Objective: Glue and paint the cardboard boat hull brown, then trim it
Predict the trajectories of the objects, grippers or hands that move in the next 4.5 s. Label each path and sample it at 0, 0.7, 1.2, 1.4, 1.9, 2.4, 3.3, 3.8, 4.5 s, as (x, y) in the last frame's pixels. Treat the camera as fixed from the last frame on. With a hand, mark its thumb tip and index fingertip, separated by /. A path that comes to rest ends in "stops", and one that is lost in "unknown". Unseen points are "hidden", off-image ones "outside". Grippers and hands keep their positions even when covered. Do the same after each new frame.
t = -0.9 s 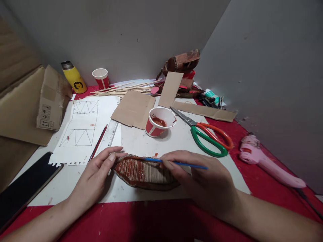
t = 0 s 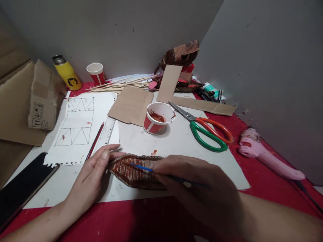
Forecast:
cardboard boat hull: (143, 172) (147, 176) (148, 175) (148, 175) (148, 175) (150, 174) (149, 174) (152, 174) (155, 173)
thin blue paintbrush: (164, 174) (174, 179) (183, 180) (184, 178) (191, 175) (195, 172) (200, 174) (194, 164) (199, 171)
left hand: (110, 148)/(119, 147) (112, 149)/(124, 152) (117, 150)/(126, 152) (117, 149)/(127, 152) (115, 150)/(127, 153) (116, 151)/(127, 155) (115, 150)/(124, 153) (131, 140)/(138, 143) (135, 144)/(140, 150)
right hand: (162, 174)/(156, 176) (189, 183)/(178, 180) (182, 180)/(175, 181) (183, 178)/(176, 178) (192, 175)/(185, 178) (192, 172)/(184, 175) (198, 174)/(192, 178) (194, 164)/(186, 168) (199, 168)/(189, 172)

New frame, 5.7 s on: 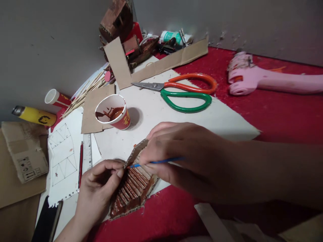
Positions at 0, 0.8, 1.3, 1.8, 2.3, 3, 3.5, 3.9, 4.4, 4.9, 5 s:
thin blue paintbrush: (153, 163) (163, 152) (157, 160) (161, 160) (161, 158) (105, 100) (103, 88) (121, 88) (149, 118) (161, 146) (161, 148)
left hand: (126, 169)/(124, 169) (124, 170)/(124, 172) (123, 171)/(124, 174) (123, 170)/(124, 174) (123, 170)/(125, 173) (122, 172)/(125, 176) stops
right hand: (155, 165)/(150, 179) (158, 154)/(160, 170) (156, 160)/(151, 173) (157, 158)/(156, 172) (158, 162)/(158, 174) (105, 102)/(106, 110) (101, 83)/(105, 91) (119, 78)/(126, 79) (149, 99)/(157, 108) (149, 145)/(156, 155) (152, 146)/(156, 156)

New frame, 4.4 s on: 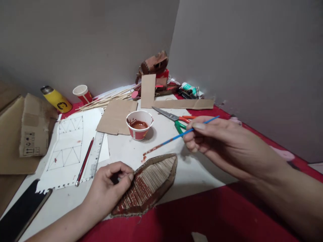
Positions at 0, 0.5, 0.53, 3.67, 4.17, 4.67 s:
thin blue paintbrush: (182, 135) (186, 158) (186, 159) (189, 176) (202, 185) hidden
right hand: (188, 123)/(190, 130) (177, 155)/(178, 164) (178, 156)/(178, 165) (191, 179)/(188, 190) (190, 180)/(194, 195) unknown

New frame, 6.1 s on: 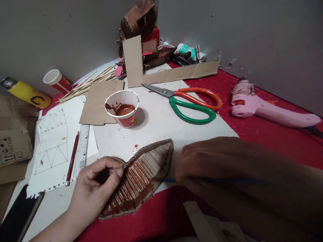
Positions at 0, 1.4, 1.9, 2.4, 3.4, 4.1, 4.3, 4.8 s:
thin blue paintbrush: (202, 180) (190, 166) (195, 169) (218, 179) (178, 176) (185, 174) (185, 165) (175, 165)
right hand: (186, 173)/(194, 195) (191, 165)/(188, 185) (189, 168)/(190, 186) (190, 172)/(200, 188) (171, 176)/(165, 186) (173, 170)/(167, 181) (172, 164)/(164, 171) (170, 166)/(164, 172)

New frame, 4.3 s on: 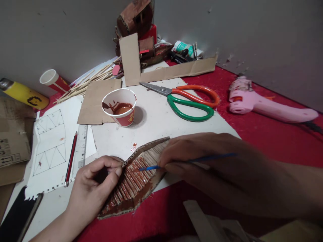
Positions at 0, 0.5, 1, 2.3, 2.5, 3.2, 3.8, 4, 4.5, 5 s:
cardboard boat hull: (135, 179) (135, 179) (136, 178) (136, 182) (137, 189) (140, 189) (143, 190) (145, 189) (147, 187) (146, 187)
thin blue paintbrush: (182, 163) (172, 163) (191, 171) (204, 156) (206, 153) (207, 163) (192, 166) (223, 181) (220, 177) (193, 165)
left hand: (119, 168)/(122, 171) (120, 168)/(122, 170) (120, 168)/(122, 171) (121, 172)/(122, 175) (122, 177)/(124, 177) (144, 158)/(145, 152) (141, 160)/(142, 152) stops
right hand: (169, 162)/(160, 169) (166, 164)/(161, 170) (177, 167)/(174, 179) unknown

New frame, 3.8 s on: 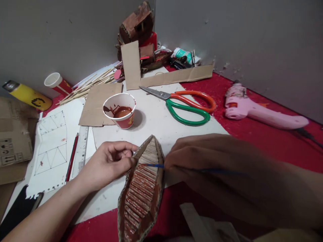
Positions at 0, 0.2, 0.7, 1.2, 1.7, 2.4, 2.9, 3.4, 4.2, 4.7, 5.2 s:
cardboard boat hull: (141, 191) (143, 190) (144, 189) (143, 188) (144, 189) (146, 190) (145, 189) (145, 187) (147, 196) (146, 205) (144, 198)
thin blue paintbrush: (186, 169) (213, 183) (210, 178) (187, 168) (198, 166) (225, 154) (194, 164) (177, 150) (161, 137) (160, 141) (161, 138)
left hand: (140, 162)/(141, 154) (139, 164)/(141, 154) (141, 164)/(141, 155) (140, 164)/(140, 155) (141, 163)/(141, 154) (143, 166)/(146, 161) (141, 164)/(145, 158) (139, 161)/(142, 159) (148, 166)/(151, 159) (154, 166)/(151, 167) (153, 164)/(151, 163)
right hand: (179, 165)/(179, 183) (186, 173)/(198, 194) (187, 173)/(193, 192) (180, 166)/(183, 184) (185, 164)/(192, 184) (213, 145)/(210, 160) (186, 159)/(189, 180) unknown

